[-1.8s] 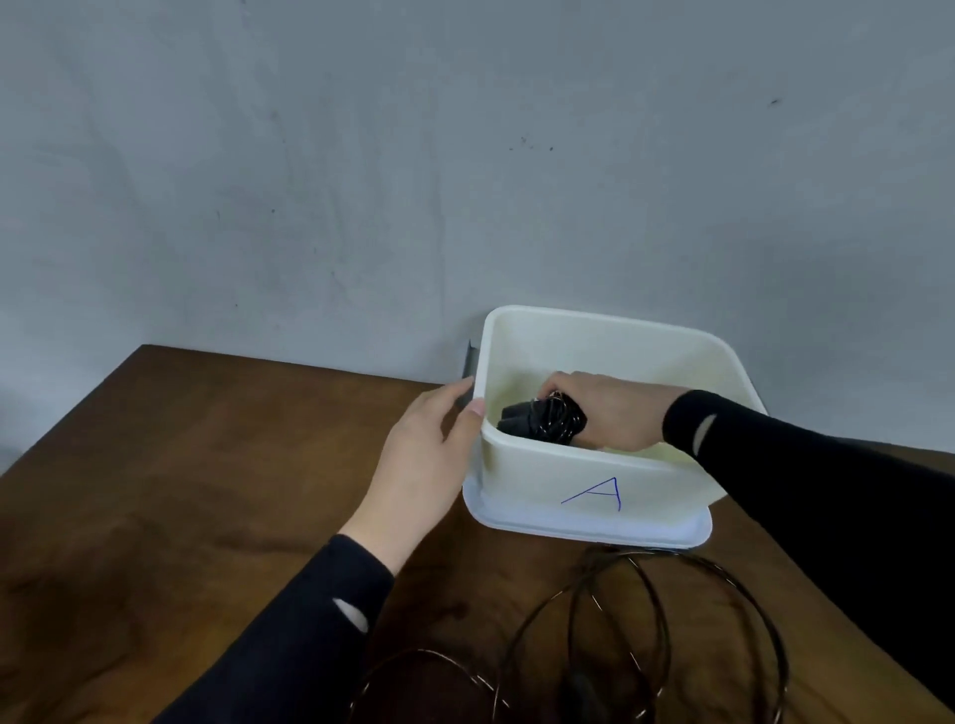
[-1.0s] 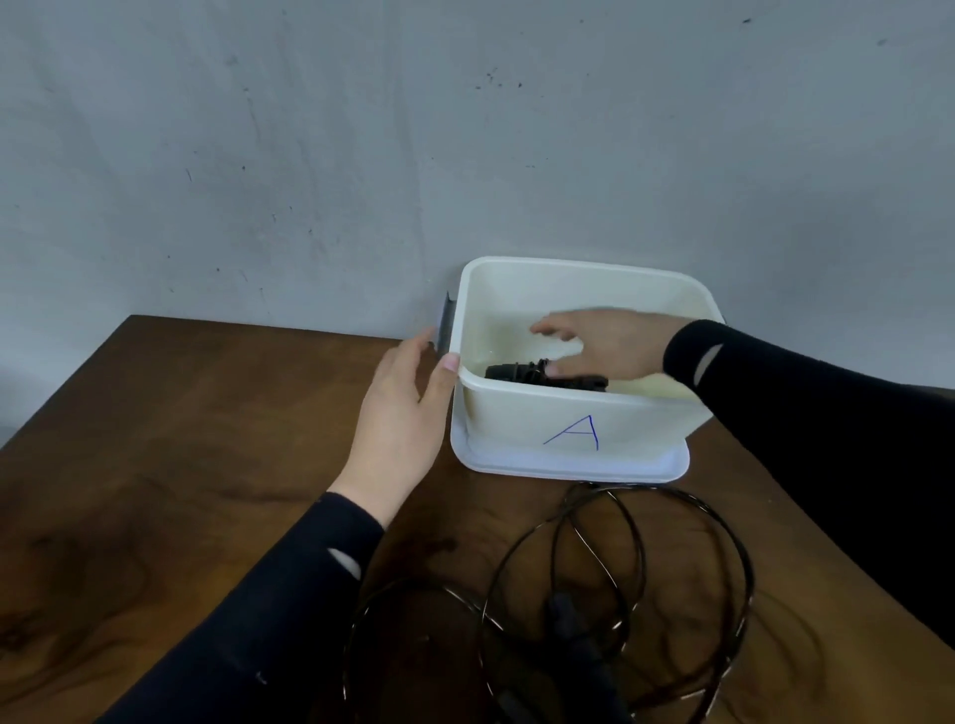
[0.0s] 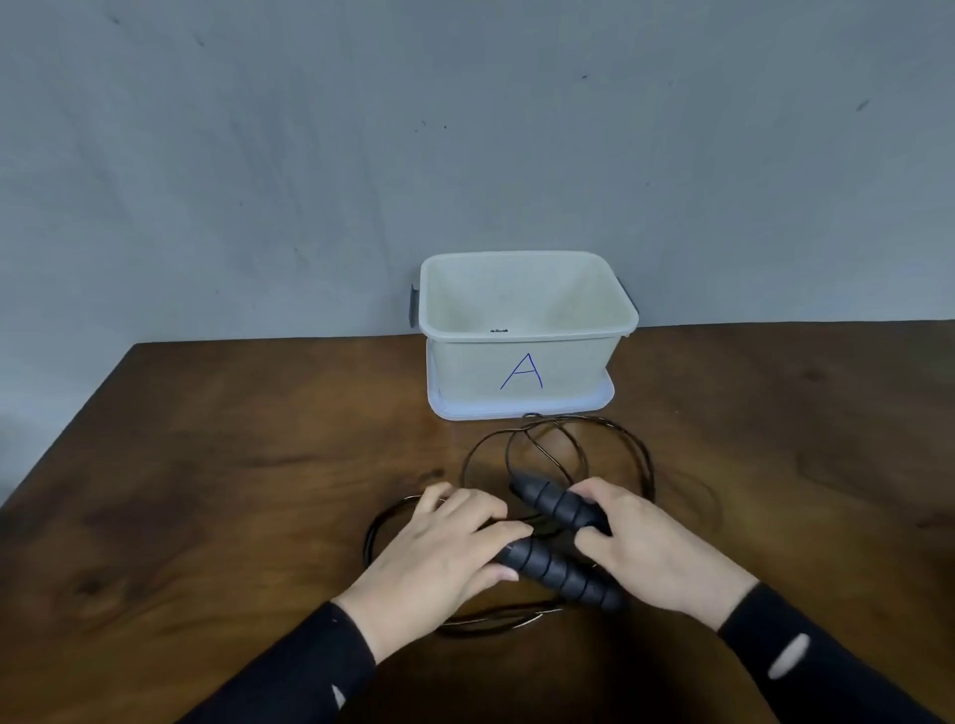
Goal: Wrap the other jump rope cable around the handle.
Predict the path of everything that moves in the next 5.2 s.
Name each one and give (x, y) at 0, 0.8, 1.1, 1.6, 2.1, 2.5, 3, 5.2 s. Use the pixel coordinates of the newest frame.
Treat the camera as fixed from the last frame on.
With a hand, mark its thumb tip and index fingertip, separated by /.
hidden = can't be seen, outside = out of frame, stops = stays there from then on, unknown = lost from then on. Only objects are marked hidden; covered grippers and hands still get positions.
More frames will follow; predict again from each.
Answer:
black jump rope with foam handles: (555, 540) (582, 461) (604, 444) (568, 429) (606, 399) (639, 311) (679, 274) (583, 411)
left hand: (515, 570)/(525, 526) (581, 474)/(567, 429) (637, 470)/(616, 416) (622, 450)/(605, 391) (555, 369)/(595, 368) (601, 330)/(612, 335) (496, 339)/(540, 354) unknown
right hand: (579, 531)/(560, 502) (640, 526)/(629, 466) (674, 518)/(647, 434) (656, 485)/(627, 404) (698, 465)/(660, 381) (719, 314)/(680, 314) (756, 266)/(728, 233) (679, 438)/(686, 238)

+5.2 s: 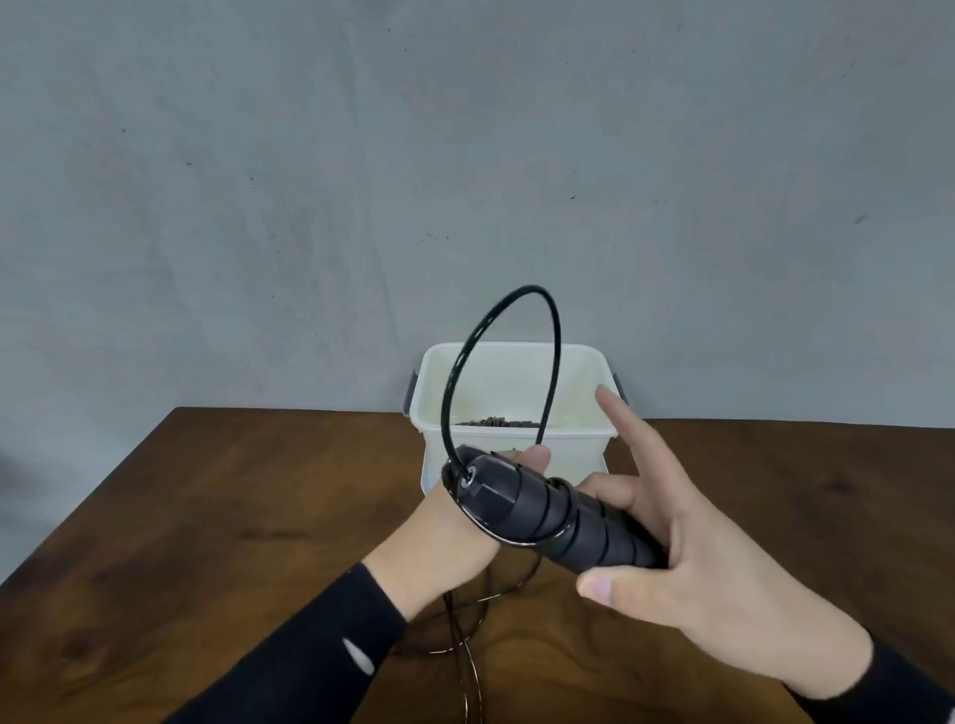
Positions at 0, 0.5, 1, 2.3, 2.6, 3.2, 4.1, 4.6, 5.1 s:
black jump rope with foam handles: (555, 518) (572, 497) (601, 434) (563, 563) (607, 500) (622, 476) (590, 489) (620, 511) (652, 528)
right hand: (579, 588)/(597, 384) (585, 562)/(561, 473) (600, 476)/(641, 348) (591, 601)/(561, 579) (636, 517)/(613, 527) (627, 503)/(608, 434) (555, 534)/(588, 429) (646, 468)/(613, 430) (624, 558)/(615, 524)

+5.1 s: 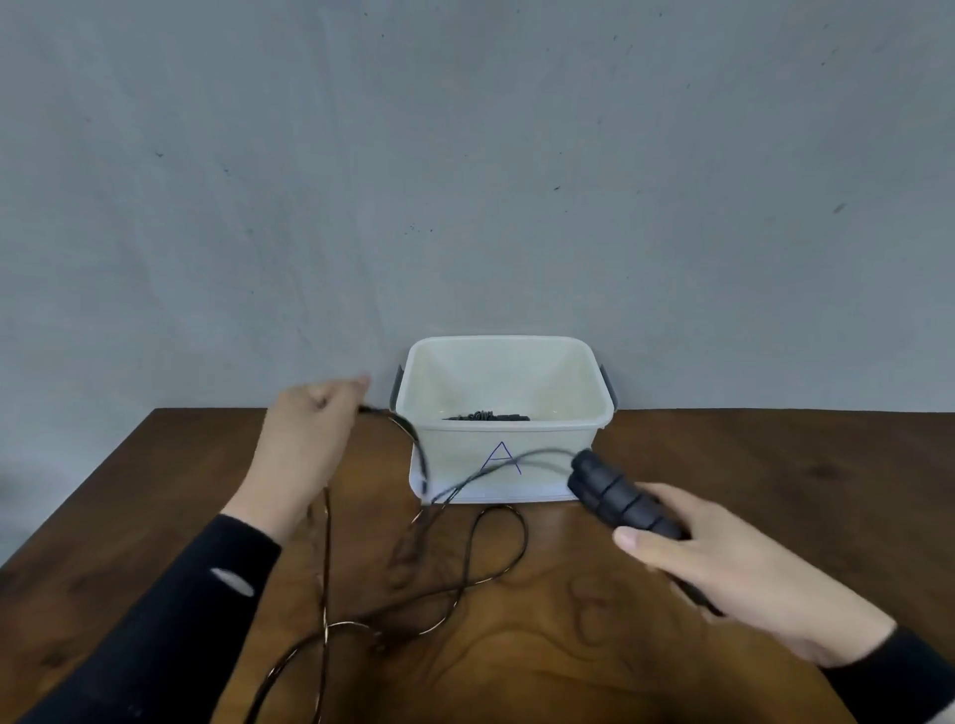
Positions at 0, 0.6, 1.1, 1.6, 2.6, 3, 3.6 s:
black jump rope with foam handles: (639, 518) (702, 546) (624, 464) (583, 621) (653, 455) (616, 574) (605, 607)
left hand: (366, 383)/(343, 431) (562, 465)/(591, 482) (721, 668)/(705, 657) (589, 491)/(514, 483) (580, 586)/(568, 630) unknown
right hand: (610, 548)/(602, 515) (729, 603)/(662, 566) (604, 517)/(612, 460) (602, 672)/(594, 621) (645, 505)/(632, 471) (617, 603)/(580, 518) (598, 597)/(608, 539)

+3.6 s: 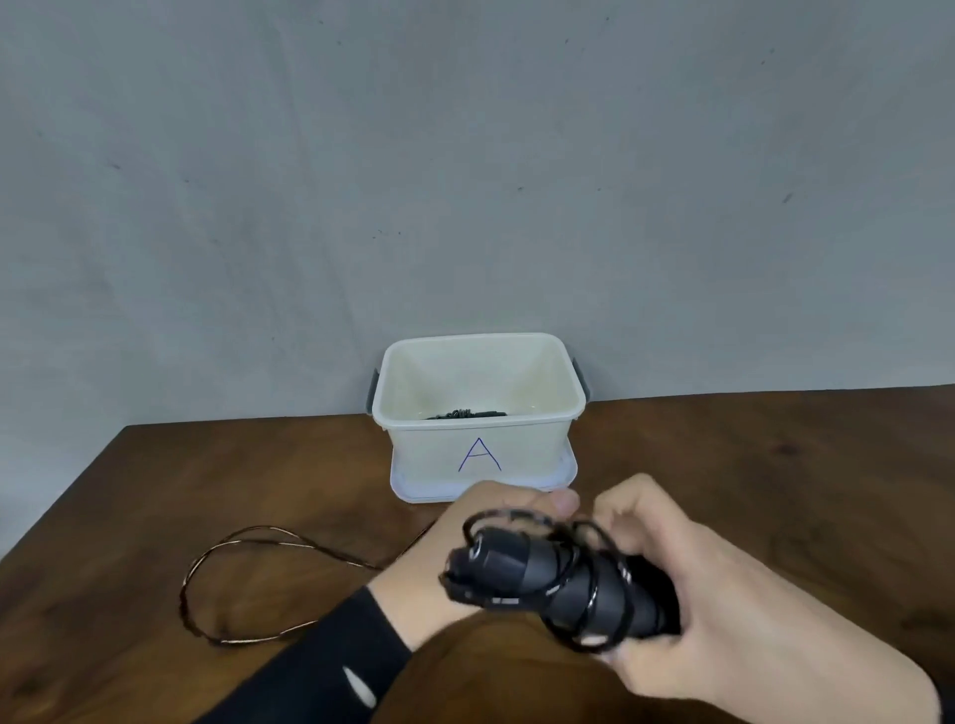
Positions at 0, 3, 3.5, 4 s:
black jump rope with foam handles: (575, 587) (520, 641) (563, 485) (538, 440)
left hand: (505, 498)/(459, 516) (503, 544)/(442, 524) (522, 504)/(525, 562) (520, 538)/(514, 583)
right hand: (565, 576)/(570, 520) (548, 614)/(497, 597) (613, 540)/(628, 448) (551, 454)/(560, 406)

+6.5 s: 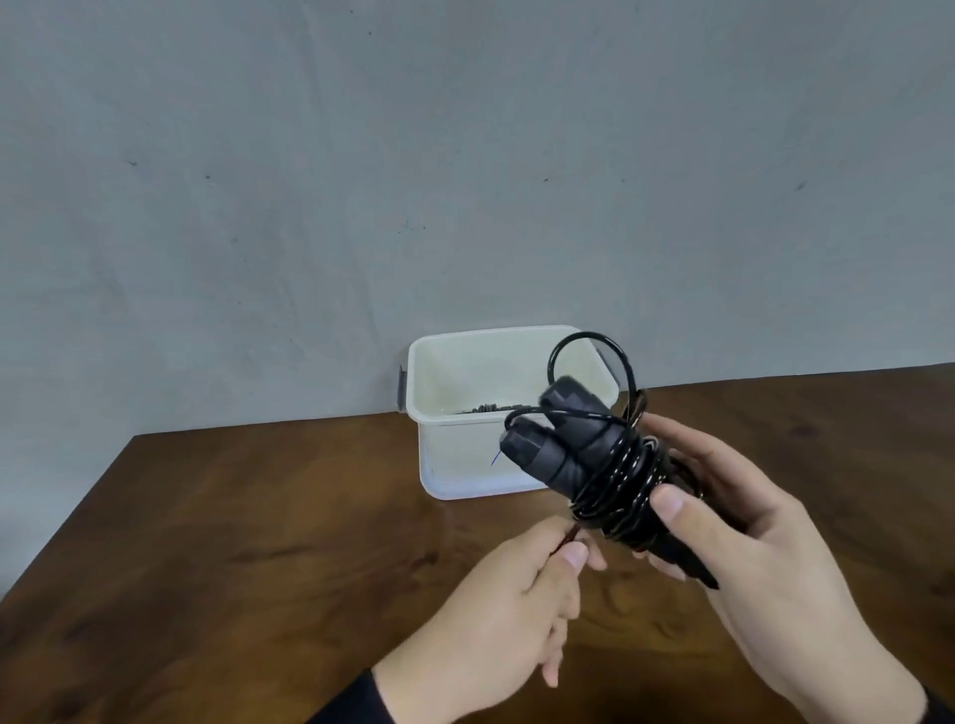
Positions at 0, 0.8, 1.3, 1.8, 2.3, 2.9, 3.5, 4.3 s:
black jump rope with foam handles: (615, 481) (586, 502) (595, 508) (592, 513) (583, 513) (571, 518) (563, 524) (563, 542)
left hand: (581, 539)/(611, 575) (508, 492)/(525, 526) (535, 496)/(567, 544) (523, 501)/(564, 506) (535, 501)/(553, 520) (532, 513)/(555, 544) (525, 521)/(536, 542) (532, 530)/(553, 526)
right hand: (648, 518)/(633, 428) (600, 558)/(605, 466) (585, 556)/(604, 478) (593, 567)/(599, 482) (579, 562)/(588, 477) (570, 564)/(567, 493) (554, 566)/(547, 503) (532, 568)/(538, 520)

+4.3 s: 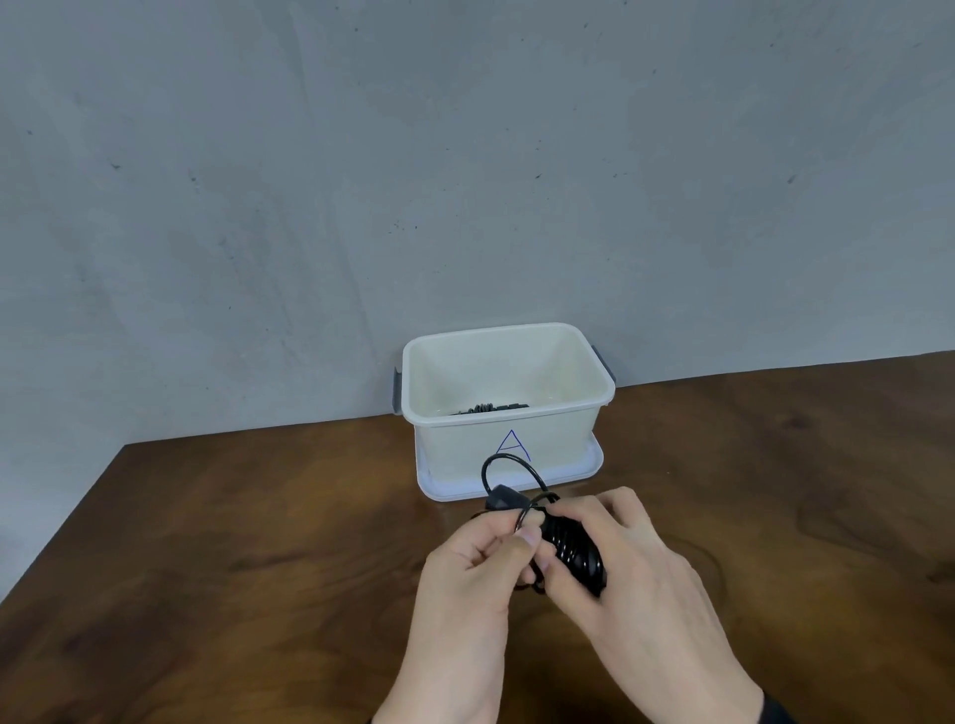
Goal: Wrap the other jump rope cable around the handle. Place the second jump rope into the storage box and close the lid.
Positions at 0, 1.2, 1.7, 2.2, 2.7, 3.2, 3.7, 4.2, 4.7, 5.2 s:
black jump rope with foam handles: (564, 543) (546, 528) (559, 567) (540, 570) (531, 548) (511, 468) (489, 302) (457, 351) (471, 350) (476, 350)
left hand: (533, 532)/(554, 528) (531, 521)/(537, 545) (548, 542)/(558, 515) (517, 537)/(524, 487) (498, 507)/(518, 514) (481, 460)/(510, 463) (390, 368)/(394, 361) (415, 391)/(389, 363) (415, 392)/(390, 362) (425, 385)/(413, 388)
right hand: (534, 570)/(538, 522) (564, 543)/(549, 531) (585, 539)/(568, 542) (571, 537)/(556, 540) (563, 516)/(543, 500) (517, 552)/(519, 411) (536, 367)/(525, 281) (486, 396)/(476, 373) (485, 392)/(482, 351) (611, 323)/(606, 333)

